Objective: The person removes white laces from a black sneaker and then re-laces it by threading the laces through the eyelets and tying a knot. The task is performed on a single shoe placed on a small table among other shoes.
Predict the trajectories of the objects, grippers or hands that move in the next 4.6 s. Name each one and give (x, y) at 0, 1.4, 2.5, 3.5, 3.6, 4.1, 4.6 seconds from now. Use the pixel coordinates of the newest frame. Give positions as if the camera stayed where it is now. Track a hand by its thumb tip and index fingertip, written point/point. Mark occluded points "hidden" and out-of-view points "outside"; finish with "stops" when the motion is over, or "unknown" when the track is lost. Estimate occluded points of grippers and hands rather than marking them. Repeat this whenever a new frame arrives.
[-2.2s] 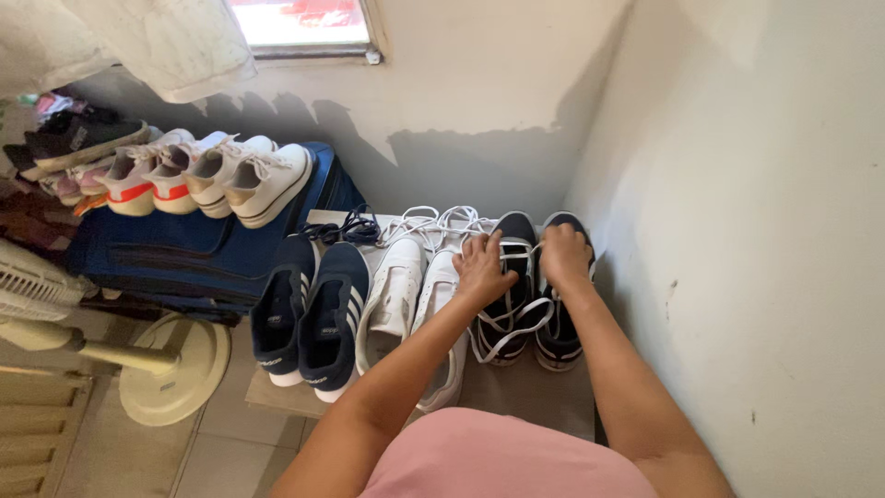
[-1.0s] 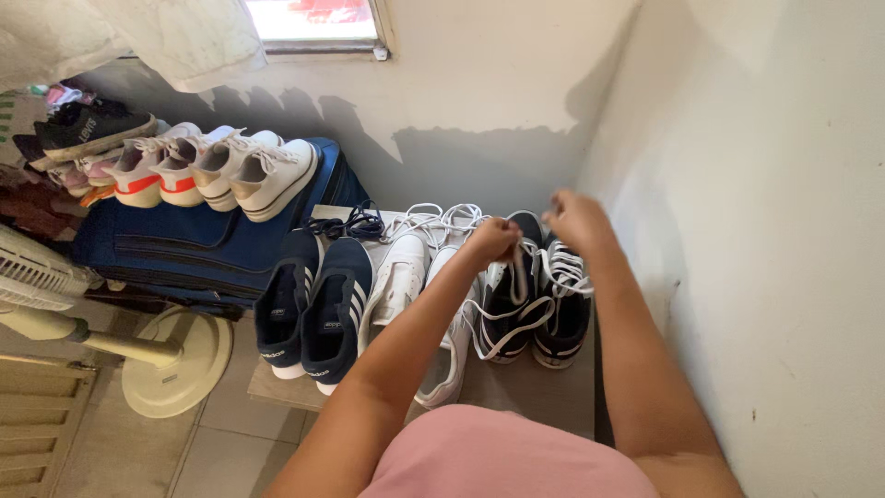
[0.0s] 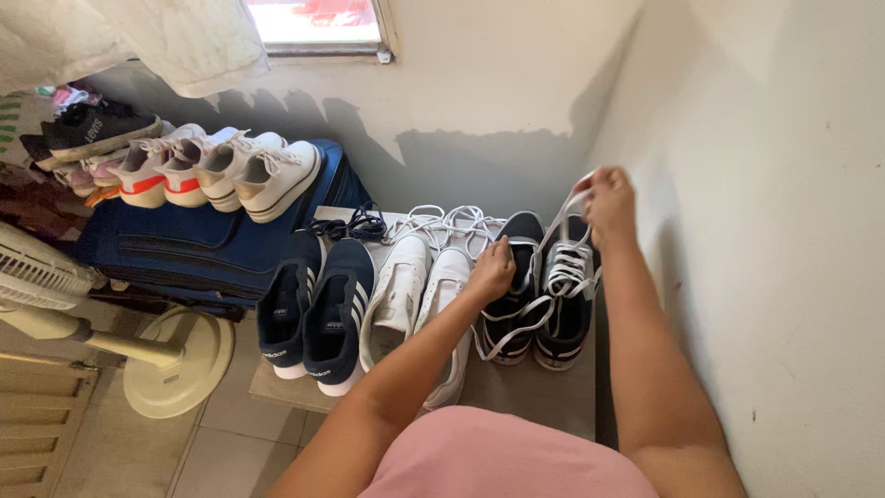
white shoelace: (534, 259) (512, 248) (529, 230) (507, 248) (508, 247) (509, 242) (516, 237)
left hand: (511, 259)/(503, 235) (498, 230)/(501, 223) (471, 223)/(471, 227) (498, 244)/(493, 242) stops
right hand: (599, 163)/(592, 172) (533, 218)/(531, 212) (598, 154)/(595, 153) (508, 263)/(514, 248) (500, 263)/(509, 243) (521, 239)/(534, 228) (509, 245)/(518, 230)

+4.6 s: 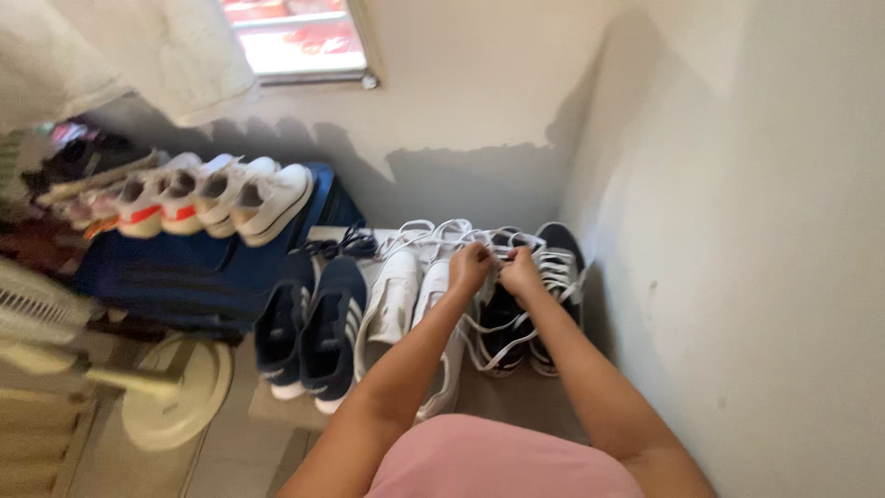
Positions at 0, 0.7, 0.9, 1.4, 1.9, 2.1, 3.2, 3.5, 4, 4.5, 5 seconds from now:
white shoelace: (503, 253) (497, 253) (502, 246) (497, 252) (524, 264) (522, 262) (523, 253) (519, 265) (518, 268) (523, 294) (509, 273)
left hand: (488, 259)/(483, 256) (484, 270)/(484, 263) (486, 265)/(486, 262) (484, 264)/(480, 256) (491, 262)/(485, 258) (495, 259)/(489, 254) (519, 244)/(521, 232) (505, 281)/(503, 253) (499, 279)/(491, 247) (498, 278)/(475, 250) (505, 283)/(475, 260)
right hand: (496, 261)/(504, 246) (493, 258)/(497, 248) (498, 255)/(501, 251) (501, 262)/(505, 252) (570, 268)/(571, 261) (578, 263)/(576, 257) (578, 231)/(574, 217) (576, 244)/(566, 244) (588, 270)/(568, 267) (591, 239)/(598, 217) (520, 286)/(528, 283)

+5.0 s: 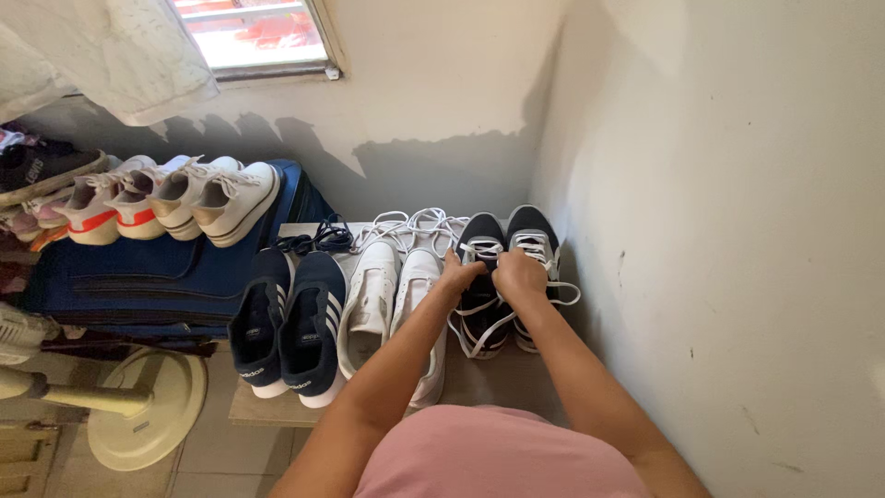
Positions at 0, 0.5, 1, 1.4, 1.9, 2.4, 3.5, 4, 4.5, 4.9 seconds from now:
black sneaker: (483, 285) (480, 253) stops
white shoelace: (487, 259) (488, 243) (488, 251) (486, 256) (488, 234) stops
left hand: (483, 269)/(453, 250) (476, 252)/(445, 222) (479, 252)/(447, 210) (472, 253)/(441, 210) (479, 257)/(442, 207) stops
right hand: (498, 271)/(505, 267) (507, 250)/(508, 248) (508, 254)/(500, 263) (492, 279)/(508, 284) (497, 233)/(503, 222) (497, 231)/(496, 231) (508, 237)/(509, 235) (513, 230)/(516, 225) (505, 235)/(506, 234) (506, 232)/(509, 227)

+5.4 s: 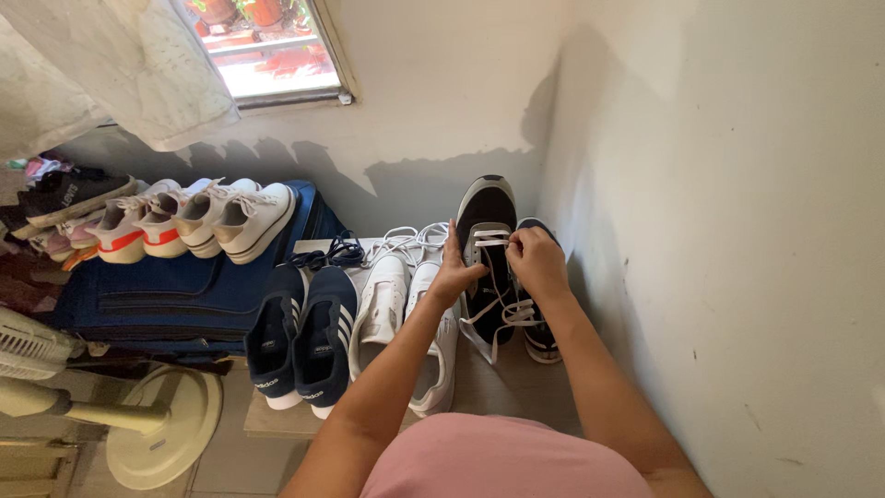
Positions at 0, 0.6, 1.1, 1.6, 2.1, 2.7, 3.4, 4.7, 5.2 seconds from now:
black sneaker: (488, 260) (491, 262) (491, 260) (487, 257) (482, 257) (483, 253) (482, 259) (486, 287) (480, 290)
white shoelace: (496, 245) (498, 247) (499, 243) (497, 242) (486, 248) (483, 253) (485, 280) (507, 264) (517, 239)
left hand: (483, 270)/(449, 219) (483, 273)/(454, 219) (484, 271)/(453, 218) (481, 268)/(448, 219) (479, 264)/(444, 220) (478, 259)/(446, 220) (474, 260)/(444, 224) (490, 257)/(477, 241) (515, 222)/(523, 235)
right hand: (511, 243)/(514, 242) (514, 246)/(513, 241) (512, 239)/(516, 237) (509, 244)/(512, 243) (493, 271)/(495, 269) (494, 288)/(492, 278) (495, 295)/(498, 296) (494, 251)/(501, 246) (512, 221)/(515, 190)

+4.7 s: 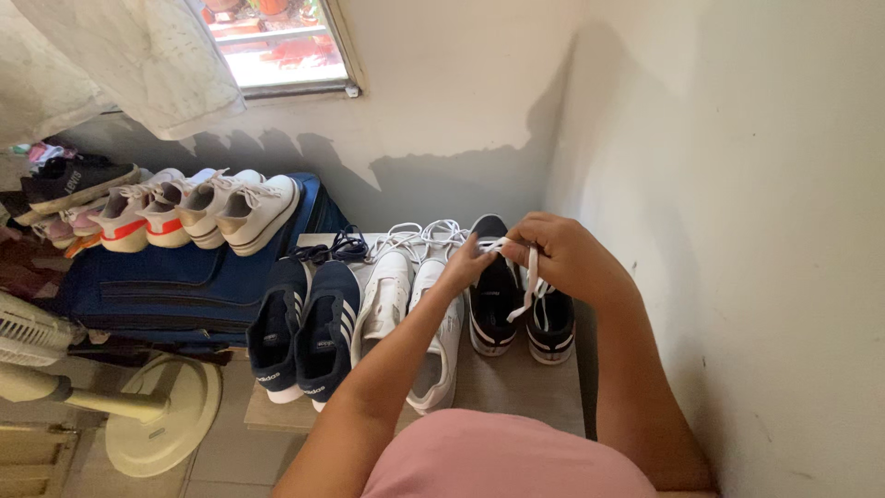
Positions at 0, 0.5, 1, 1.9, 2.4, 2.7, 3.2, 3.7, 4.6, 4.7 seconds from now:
white shoelace: (517, 263) (526, 238) (501, 225) (442, 247) (486, 282) (486, 280) (490, 283) (489, 283) (489, 267) (487, 269)
left hand: (496, 256)/(482, 240) (523, 221)/(531, 234) (518, 184)/(523, 203) (399, 112)/(427, 147) (503, 210)/(512, 228) (504, 228)/(512, 238) (510, 231)/(515, 246) (503, 223)/(505, 239) (372, 187)/(417, 210) (414, 240)/(461, 252)
right hand: (505, 250)/(510, 245) (523, 220)/(526, 189) (491, 255)/(483, 249) (481, 329)/(483, 303) (503, 234)/(496, 213) (496, 238)/(491, 210) (524, 217)/(519, 218) (533, 212)/(522, 199) (663, 210)/(658, 158) (633, 206)/(602, 182)

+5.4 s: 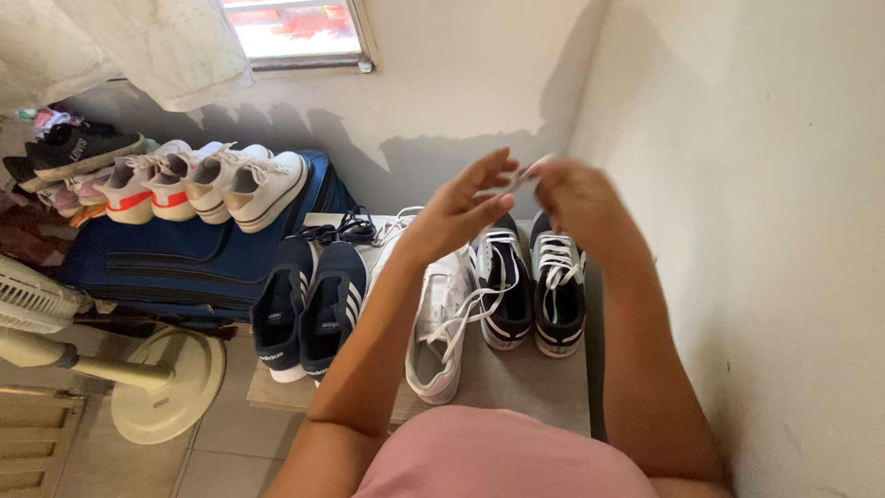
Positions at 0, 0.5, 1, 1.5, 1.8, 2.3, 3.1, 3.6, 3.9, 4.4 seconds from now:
white shoelace: (502, 253) (505, 251) (502, 254) (507, 255) (507, 255) (511, 253) (508, 252) (506, 249) (509, 245) (528, 238)
left hand: (507, 195)/(514, 162) (507, 232)/(504, 242) (493, 237)/(497, 243) (509, 252)/(503, 252) (505, 243)/(498, 246) (509, 242)/(501, 248) (510, 251)/(512, 256) (488, 257)/(487, 236) (497, 265)/(492, 227) (486, 273)/(480, 231)
right hand: (547, 169)/(529, 182) (517, 236)/(523, 234) (521, 254)/(520, 249) (525, 252)/(520, 246) (526, 253)/(520, 246) (529, 253)/(519, 248) (523, 249)/(521, 245) (542, 223)/(543, 225) (550, 195)/(547, 201) (632, 123)/(628, 124)

